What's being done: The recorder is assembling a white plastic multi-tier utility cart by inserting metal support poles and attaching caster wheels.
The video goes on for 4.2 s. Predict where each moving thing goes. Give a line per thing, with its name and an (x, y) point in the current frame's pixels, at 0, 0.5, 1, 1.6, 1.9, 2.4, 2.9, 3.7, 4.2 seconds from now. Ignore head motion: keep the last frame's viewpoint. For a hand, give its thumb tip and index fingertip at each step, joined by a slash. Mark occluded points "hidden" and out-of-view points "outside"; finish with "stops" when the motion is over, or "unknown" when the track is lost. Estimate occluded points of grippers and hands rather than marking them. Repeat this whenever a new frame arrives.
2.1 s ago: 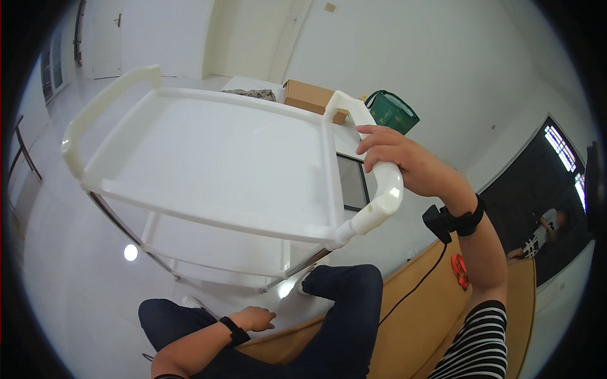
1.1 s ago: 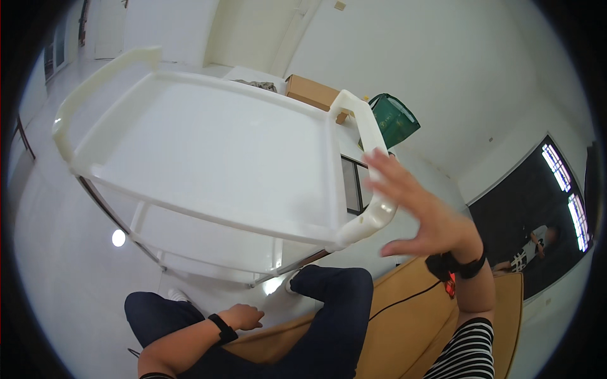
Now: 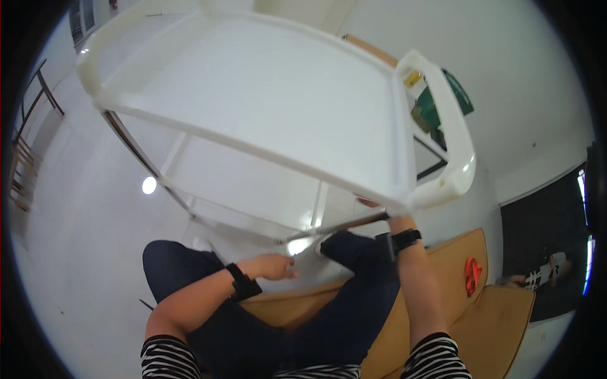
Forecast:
white three-tier utility cart: (256, 142) (254, 161) (255, 155) (260, 150) (257, 144) (259, 149) (263, 151) (262, 147) (271, 149)
left hand: (297, 276)/(291, 264) (283, 218)/(279, 228) (235, 230)/(224, 232) (186, 195)/(176, 198) (176, 174)/(163, 169) (170, 171)/(163, 168) (186, 169)/(176, 169) (183, 170)/(178, 172) (192, 166)/(187, 167)
right hand: (373, 179)/(363, 178) (325, 220)/(320, 222) (340, 196)/(334, 193) (325, 201)/(329, 193) (329, 199)/(331, 190) (334, 199)/(338, 193) (327, 189)/(333, 191) (334, 186)/(336, 191) (338, 194)/(341, 201)

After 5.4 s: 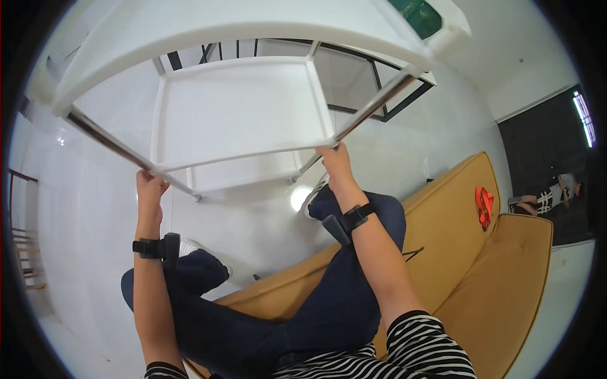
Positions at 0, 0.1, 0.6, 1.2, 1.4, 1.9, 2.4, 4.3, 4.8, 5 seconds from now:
white three-tier utility cart: (242, 109) (245, 111) (218, 118) (252, 109) (221, 117) (215, 117) (230, 111) (225, 115) stops
left hand: (157, 175)/(152, 167) (162, 182)/(158, 170) (149, 185)/(132, 179) (183, 181)/(170, 165) (157, 181)/(142, 176) (145, 180)/(137, 173) (160, 176)/(145, 163) (152, 180)/(137, 170) (147, 175)/(135, 166) (141, 173)/(134, 166)
right hand: (317, 147)/(326, 140) (322, 146)/(333, 141) (297, 158)/(305, 146) (335, 150)/(349, 141) (309, 154)/(317, 140) (305, 154)/(308, 132) (325, 144)/(334, 133) (330, 138)/(336, 137) (324, 139)/(328, 124) (324, 142)/(327, 130)

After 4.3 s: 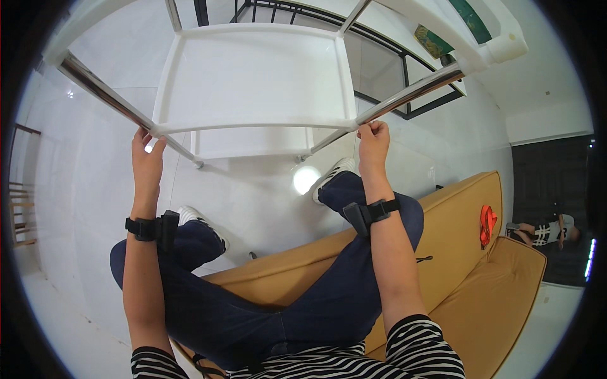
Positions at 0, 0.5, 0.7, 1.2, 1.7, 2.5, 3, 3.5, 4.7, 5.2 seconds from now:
white three-tier utility cart: (256, 79) (254, 80) (255, 82) (255, 90) (257, 89) (271, 88) (256, 80) (274, 81) (274, 83) (297, 60)
left hand: (162, 138)/(146, 125) (157, 132)/(145, 121) (150, 129)/(144, 120) (165, 132)/(164, 141) (166, 132)/(160, 153) (229, 187)/(247, 168) (248, 190)/(260, 149) (282, 180)/(288, 151) (283, 165)/(290, 151) (269, 171)/(283, 151)
right hand: (362, 125)/(368, 125) (357, 125)/(363, 110) (356, 128)/(361, 116) (366, 123)/(373, 117) (367, 129)/(373, 124) (298, 123)/(302, 131) (285, 122)/(313, 115) (314, 139)/(323, 119) (284, 122)/(295, 151) (272, 132)/(283, 151)

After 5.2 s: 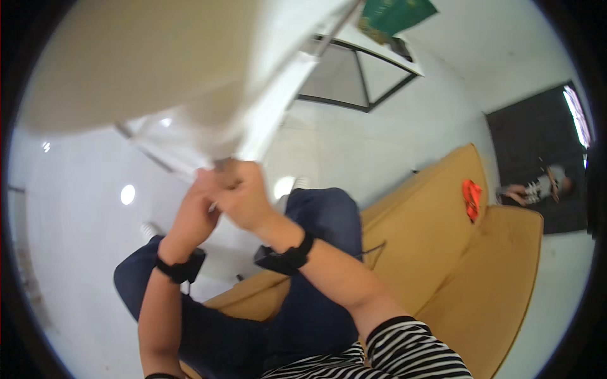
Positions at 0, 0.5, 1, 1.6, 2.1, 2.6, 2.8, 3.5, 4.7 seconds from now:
white three-tier utility cart: (218, 95) (250, 99) (241, 98) (227, 97) (197, 113) (200, 113) (206, 115) (208, 109) (180, 46)
left hand: (220, 203)/(228, 183) (218, 196)/(222, 175) (221, 198)/(216, 179) (202, 192)/(199, 188) (128, 192)/(108, 186) (127, 187)/(113, 181) (126, 187)/(114, 182) (74, 190)/(95, 171) unknown
right hand: (202, 175)/(218, 189) (194, 182)/(212, 175) (194, 177)/(213, 176) (213, 197)/(213, 166) (293, 145)/(302, 125) (297, 112)/(305, 98) (300, 128)/(305, 117) (318, 95)/(317, 99) (408, 21)/(385, 14)

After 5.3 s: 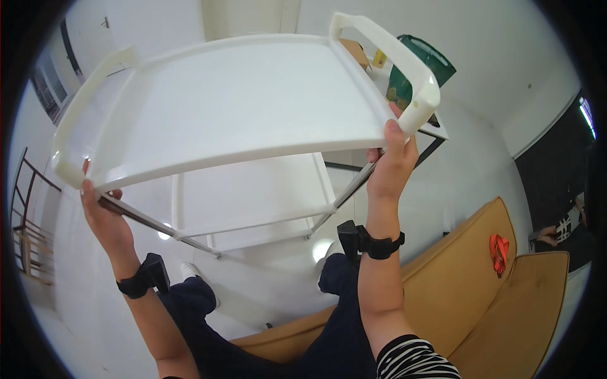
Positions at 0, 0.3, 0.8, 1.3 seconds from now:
white three-tier utility cart: (249, 147) (233, 169) (240, 197) (236, 203)
left hand: (85, 182)/(91, 160) (67, 165)/(76, 150) (65, 140)/(91, 132) (73, 137)/(99, 132)
right hand: (391, 122)/(388, 108) (434, 103)/(435, 92) (414, 78)/(396, 86) (418, 81)/(394, 83)

